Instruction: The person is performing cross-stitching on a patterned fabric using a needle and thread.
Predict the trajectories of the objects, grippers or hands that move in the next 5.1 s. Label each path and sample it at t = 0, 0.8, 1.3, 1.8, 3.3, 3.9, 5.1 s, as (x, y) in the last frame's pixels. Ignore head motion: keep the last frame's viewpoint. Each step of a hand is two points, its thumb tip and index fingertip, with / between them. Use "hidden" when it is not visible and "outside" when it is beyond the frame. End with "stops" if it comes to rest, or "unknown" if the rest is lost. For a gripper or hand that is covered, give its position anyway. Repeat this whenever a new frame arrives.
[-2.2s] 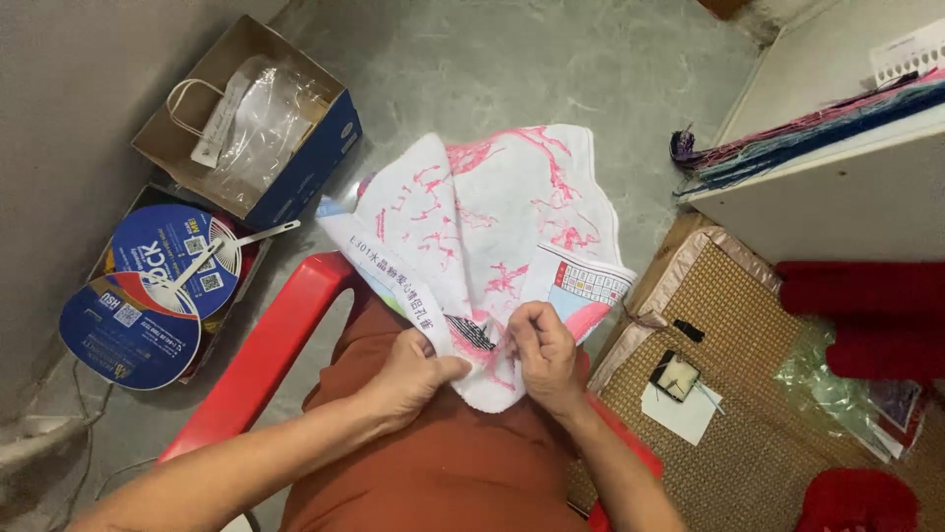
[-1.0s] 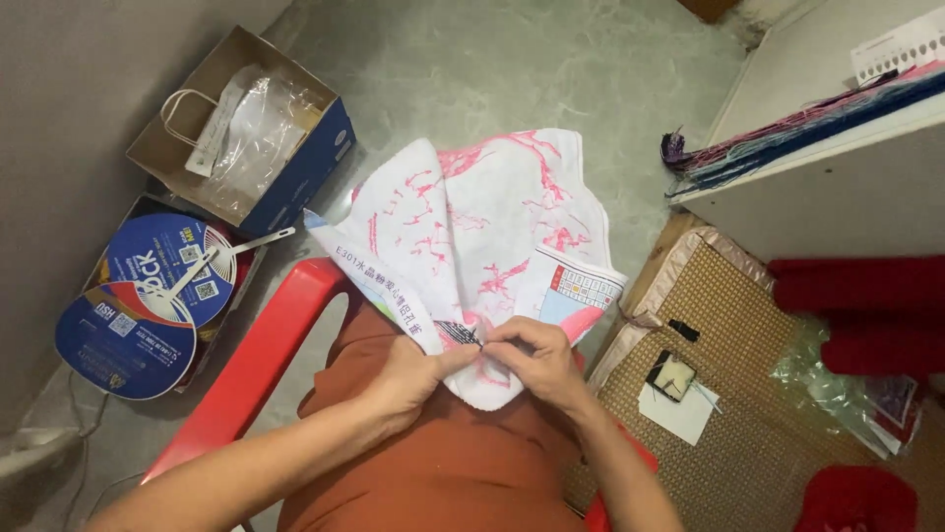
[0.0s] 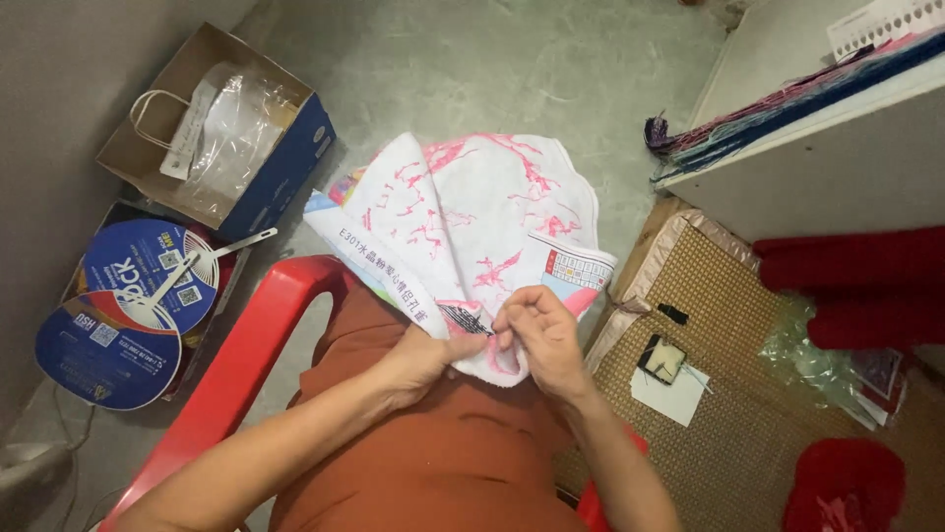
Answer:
sewing needle: (496, 328) (496, 315) (510, 314) (517, 321) (504, 337) (504, 343) (538, 338)
short black thread: (490, 332) (505, 329) (514, 326) (504, 332) (499, 339) (500, 341) (526, 343)
left hand: (499, 340)/(483, 327) (479, 341)/(488, 330) (513, 327)/(511, 325) (469, 400)/(449, 391) (514, 351)/(499, 311) (514, 352)/(502, 313) (531, 364)/(525, 320)
right hand: (513, 304)/(512, 305) (525, 306)/(529, 299) (540, 300)/(544, 298) (536, 301)/(540, 296) (523, 349)/(508, 341) (512, 344)/(506, 340) (552, 312)/(541, 328)

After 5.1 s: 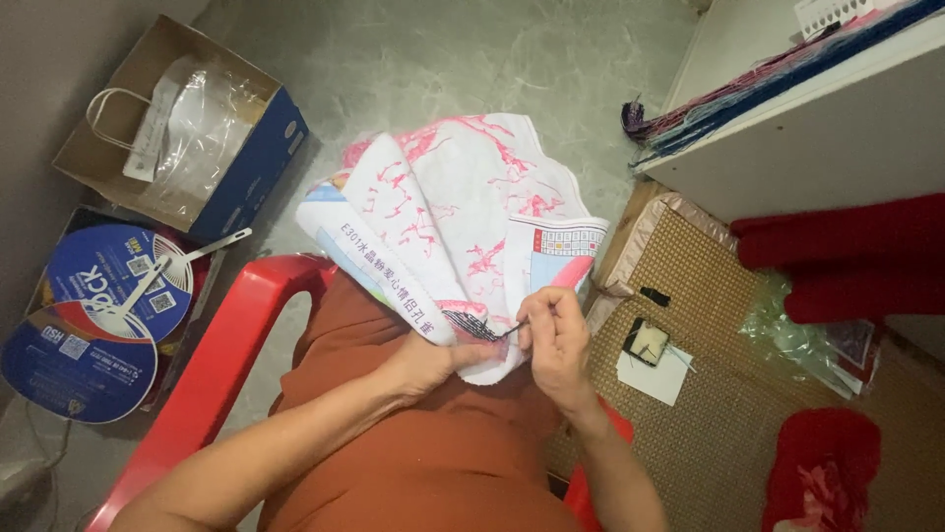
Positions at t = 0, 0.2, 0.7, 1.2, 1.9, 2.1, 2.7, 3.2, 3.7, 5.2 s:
sewing needle: (520, 325) (506, 335) (514, 337) (528, 328) (495, 327) (496, 328) (491, 331) (484, 326) (487, 327) hidden
short black thread: (508, 331) (500, 335) (503, 333) (510, 328) (491, 324) (491, 324) (488, 329) (482, 329) (487, 330) hidden
left hand: (513, 352)/(506, 308) (520, 351)/(508, 304) (505, 348)/(489, 302) (514, 344)/(498, 300) (499, 331)/(486, 297) (494, 333)/(482, 303) (502, 337)/(491, 298) (496, 348)/(496, 313) (495, 349)/(488, 336) (518, 388)/(528, 353)
right hand: (533, 299)/(522, 315) (539, 300)/(530, 312) (544, 308)/(537, 316) (541, 310)/(530, 313) (507, 332)/(495, 328) (507, 330)/(495, 328) (500, 328)/(494, 328) (497, 337)/(492, 329) (497, 334)/(493, 327) (592, 365)/(579, 370)

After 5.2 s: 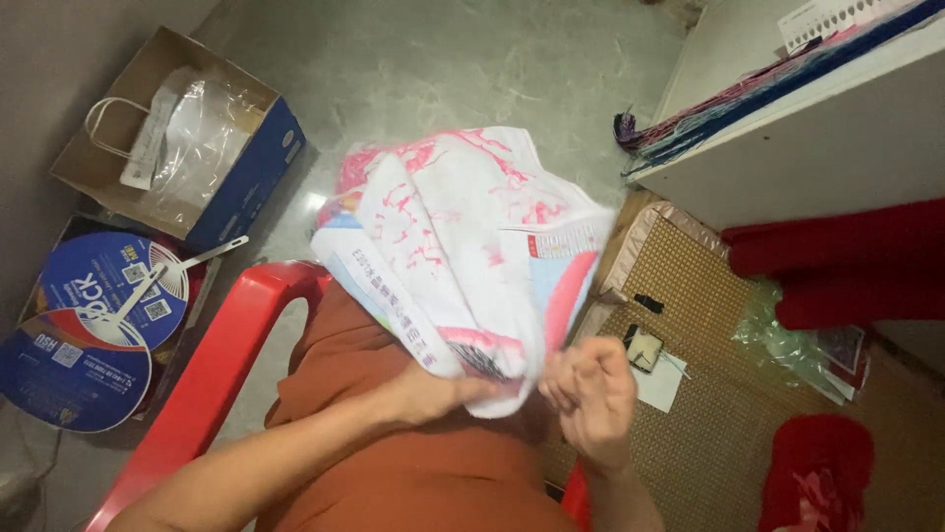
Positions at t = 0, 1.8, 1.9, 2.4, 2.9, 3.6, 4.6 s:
white cross-stitch fabric with pink pattern: (461, 259) (382, 221) (383, 221) (438, 253) (443, 251) (441, 260) (436, 230)
sewing needle: hidden hidden hidden hidden (493, 307) (497, 324) (569, 370)
black thread snips: (569, 428) (569, 428) (572, 421) (587, 418) (650, 374) (520, 364) hidden
left hand: (515, 390)/(524, 356) (364, 335)/(375, 322) (383, 332)/(400, 313) (487, 318)/(479, 317) (500, 326)/(498, 329) (500, 330)/(497, 331) (563, 365)/(570, 363)
right hand: (587, 367)/(574, 372) (581, 418)/(588, 424) (585, 421)/(594, 430) (577, 358)/(584, 353) (660, 375)/(663, 368) (529, 372)/(527, 363) (619, 380)/(614, 374)

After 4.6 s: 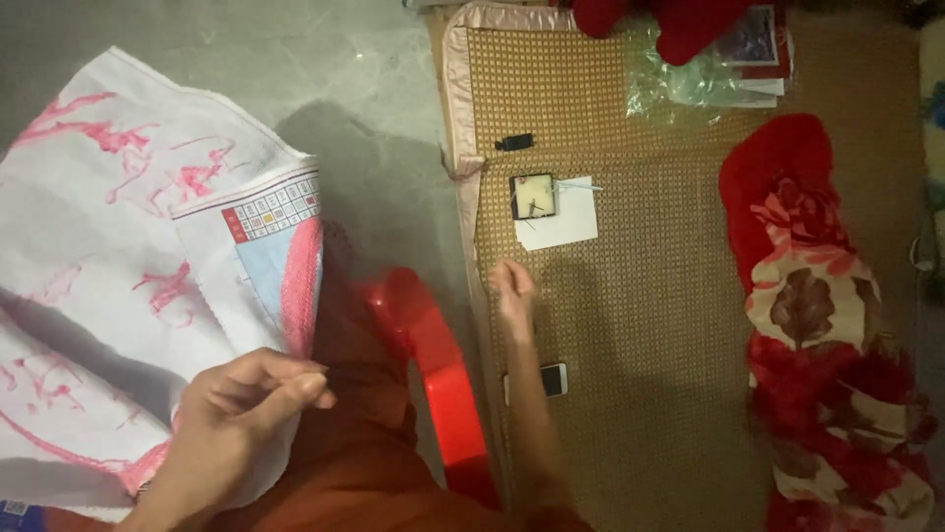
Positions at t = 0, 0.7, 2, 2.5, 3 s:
white cross-stitch fabric with pink pattern: (155, 273) (150, 289) (150, 289) (150, 289) (171, 314)
sewing needle: (325, 387) (306, 389) hidden hidden hidden
short black thread: hidden (351, 365) (137, 232) stops
left hand: (315, 387)/(317, 382) (320, 390)/(319, 404) unknown
right hand: (501, 268)/(500, 259) (304, 391)/(300, 392) (532, 218)/(533, 218) (536, 219)/(538, 217) (422, 230)/(438, 171)

